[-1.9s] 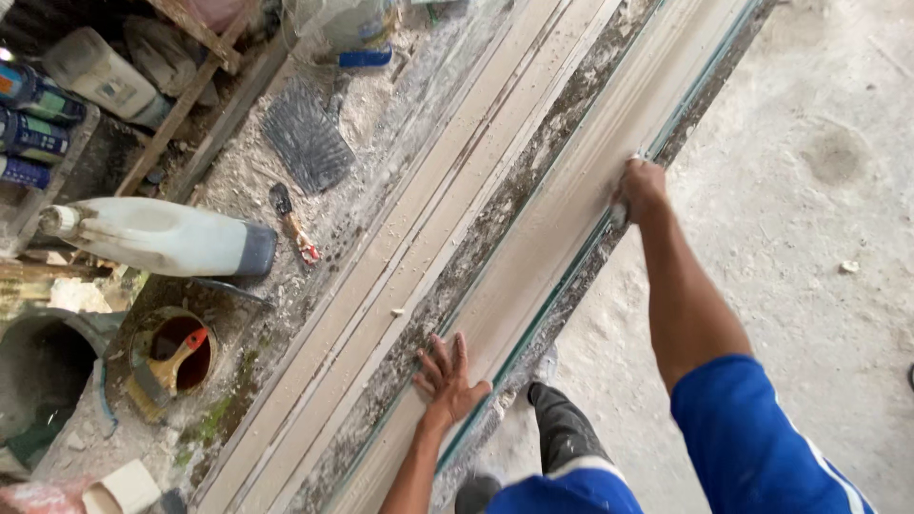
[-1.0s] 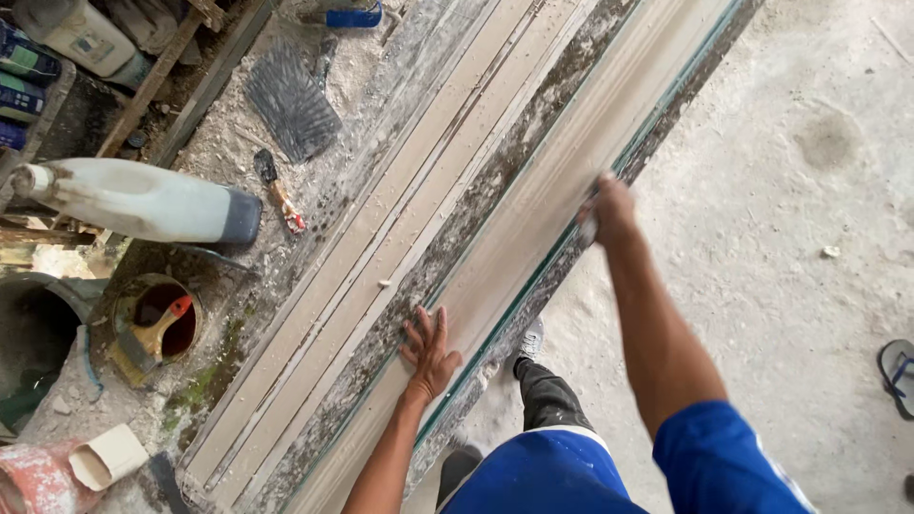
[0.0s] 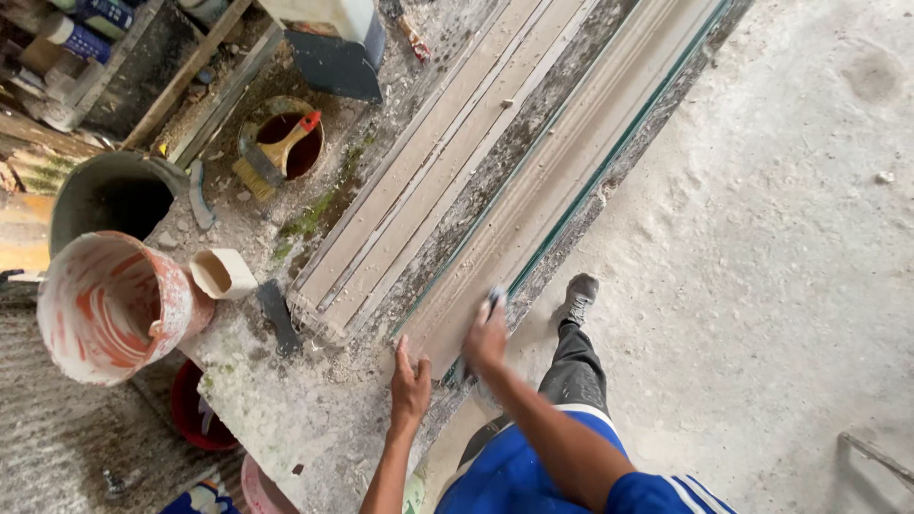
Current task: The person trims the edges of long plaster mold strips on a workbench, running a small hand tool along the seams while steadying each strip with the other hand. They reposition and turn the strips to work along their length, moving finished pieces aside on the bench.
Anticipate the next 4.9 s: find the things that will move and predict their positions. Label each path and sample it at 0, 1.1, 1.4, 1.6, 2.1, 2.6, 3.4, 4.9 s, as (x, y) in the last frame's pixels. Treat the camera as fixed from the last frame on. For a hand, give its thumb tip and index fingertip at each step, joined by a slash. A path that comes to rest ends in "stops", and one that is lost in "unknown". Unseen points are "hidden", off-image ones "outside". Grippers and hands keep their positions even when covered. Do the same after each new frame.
small metal scraping knife: (483, 328) (697, 52) (656, 95) (669, 80) outside (689, 70) outside outside
left hand: (424, 356)/(401, 335) (590, 197)/(548, 144) (580, 208)/(537, 156) (595, 181)/(554, 125) (673, 118)/(630, 67) (652, 124)/(625, 72) (696, 70)/(672, 12) outside
right hand: (487, 304)/(496, 292) (694, 21)/(682, 40) (666, 62)/(658, 72) (674, 51)/(665, 63) outside (707, 28)/(696, 43) outside outside

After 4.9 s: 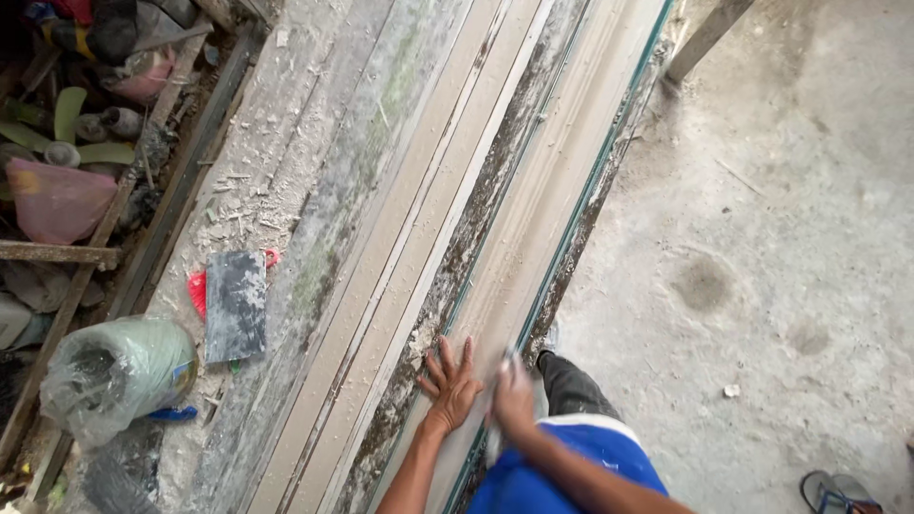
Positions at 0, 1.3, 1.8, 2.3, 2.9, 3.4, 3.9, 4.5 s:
small metal scraping knife: (503, 393) (614, 133) (636, 76) (640, 59) (694, 13) (633, 81) (614, 72) (564, 97)
left hand: (483, 384)/(465, 339) (562, 257)/(529, 198) (558, 262)/(525, 196) (561, 257)/(525, 195) (569, 236)/(529, 182) (585, 227)/(554, 209) (571, 218)/(536, 223) (538, 252)/(518, 268)
right hand: (504, 360)/(511, 343) (607, 92)/(606, 105) (632, 41)/(621, 61) (643, 12)/(632, 36) outside (640, 86)/(616, 84) (625, 76)/(597, 91) (580, 99)/(558, 106)

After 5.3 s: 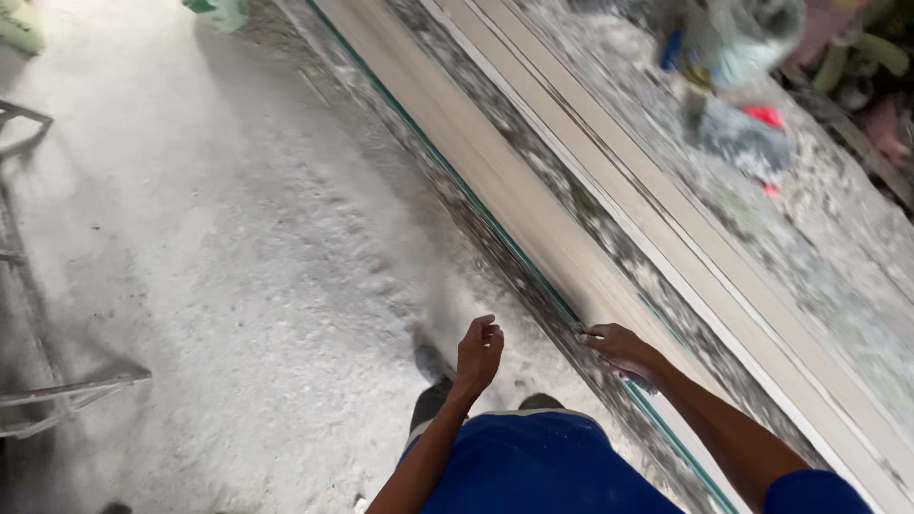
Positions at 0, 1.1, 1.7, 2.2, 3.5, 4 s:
small metal scraping knife: (611, 357) (337, 48) outside (370, 137) (274, 106) (293, 100)
left hand: (497, 332)/(491, 319) (295, 72)/(289, 67) (254, 20)/(255, 15) (253, 7)/(261, 6) outside (289, 35)/(305, 35)
right hand: (582, 340)/(585, 337) (315, 39)/(333, 59) outside/(277, 3) (355, 132)/(375, 132) (289, 101)/(297, 105) (302, 90)/(313, 112)

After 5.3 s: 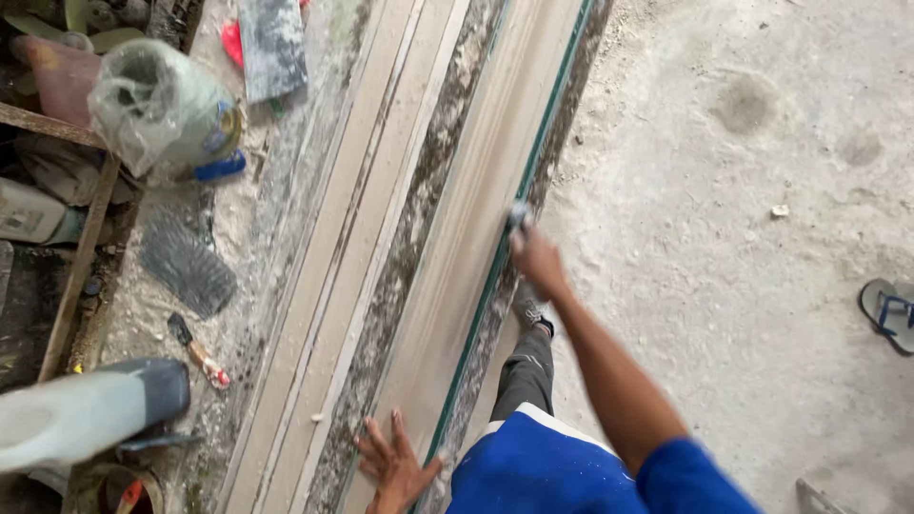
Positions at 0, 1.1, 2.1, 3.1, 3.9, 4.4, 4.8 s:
small metal scraping knife: (520, 236) outside outside outside outside outside outside
left hand: (443, 457)/(393, 412) (518, 135)/(479, 96) (568, 63)/(519, 21) outside outside outside outside
right hand: (514, 239)/(523, 229) outside outside outside outside outside outside

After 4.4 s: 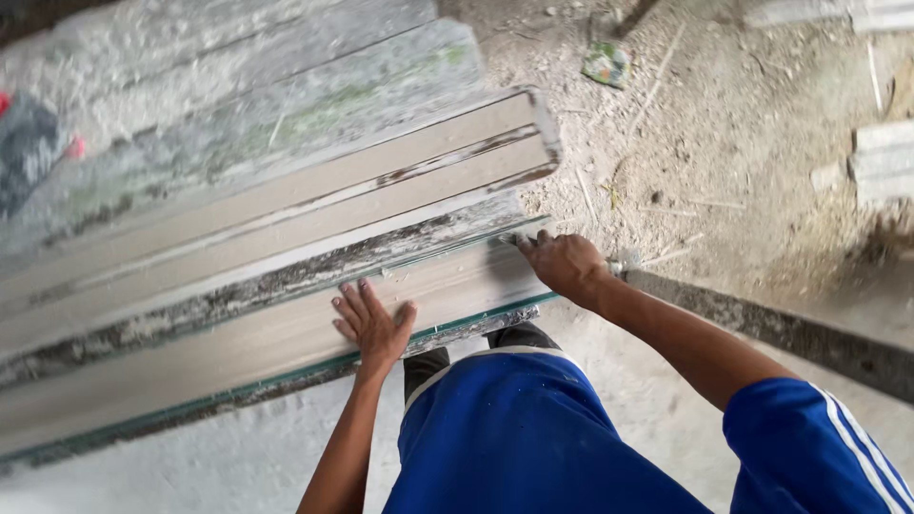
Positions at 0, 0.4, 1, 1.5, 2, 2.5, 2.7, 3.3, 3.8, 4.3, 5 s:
small metal scraping knife: (531, 244) (694, 211) (610, 214) (511, 233) (543, 215) (331, 269) (443, 225) (323, 266) (289, 262) (299, 262) (249, 284)
left hand: (416, 306)/(360, 281) (431, 299)/(373, 271) (426, 297)/(372, 269) (378, 301)/(310, 299) (391, 306)/(318, 294) (376, 294)/(302, 294) (316, 298)/(237, 324) (301, 296)/(241, 331) (301, 308)/(260, 320) (172, 331)/(120, 372) (181, 322)/(146, 355)
right hand: (550, 260)/(522, 232) (675, 217)/(654, 188) (611, 218)/(593, 204) (511, 240)/(496, 235) (528, 231)/(515, 222) (328, 282)/(331, 267) (439, 241)/(431, 224) (291, 283)/(304, 268) (274, 284)/(277, 263) (273, 280)/(285, 260) (226, 299)/(233, 274)

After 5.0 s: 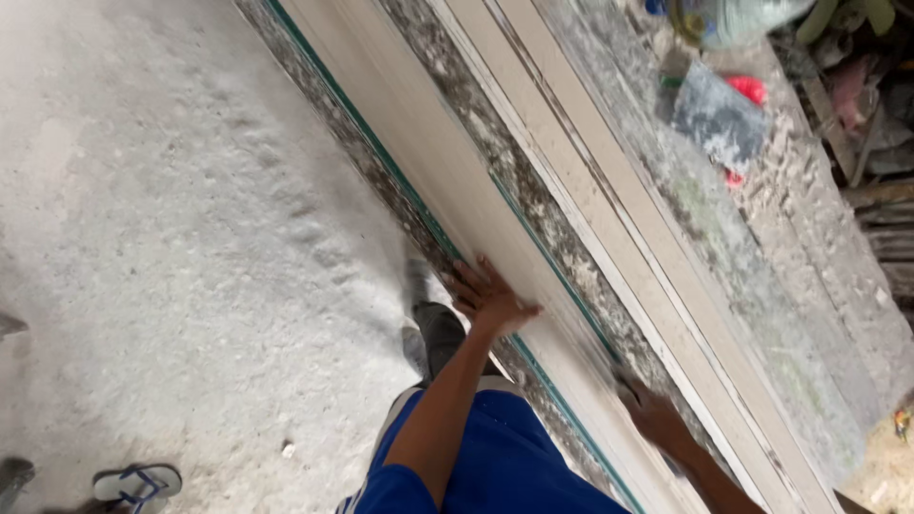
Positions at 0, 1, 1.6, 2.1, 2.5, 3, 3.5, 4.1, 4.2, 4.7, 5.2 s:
small metal scraping knife: (640, 403) (532, 266) outside (472, 181) outside outside outside outside outside outside outside
left hand: (545, 308)/(477, 258) (336, 50)/outside (344, 74)/(301, 14) outside outside outside outside outside outside outside outside
right hand: (608, 374)/(607, 347) (508, 243)/(510, 236) outside (439, 142)/(453, 148) outside outside outside outside outside outside outside

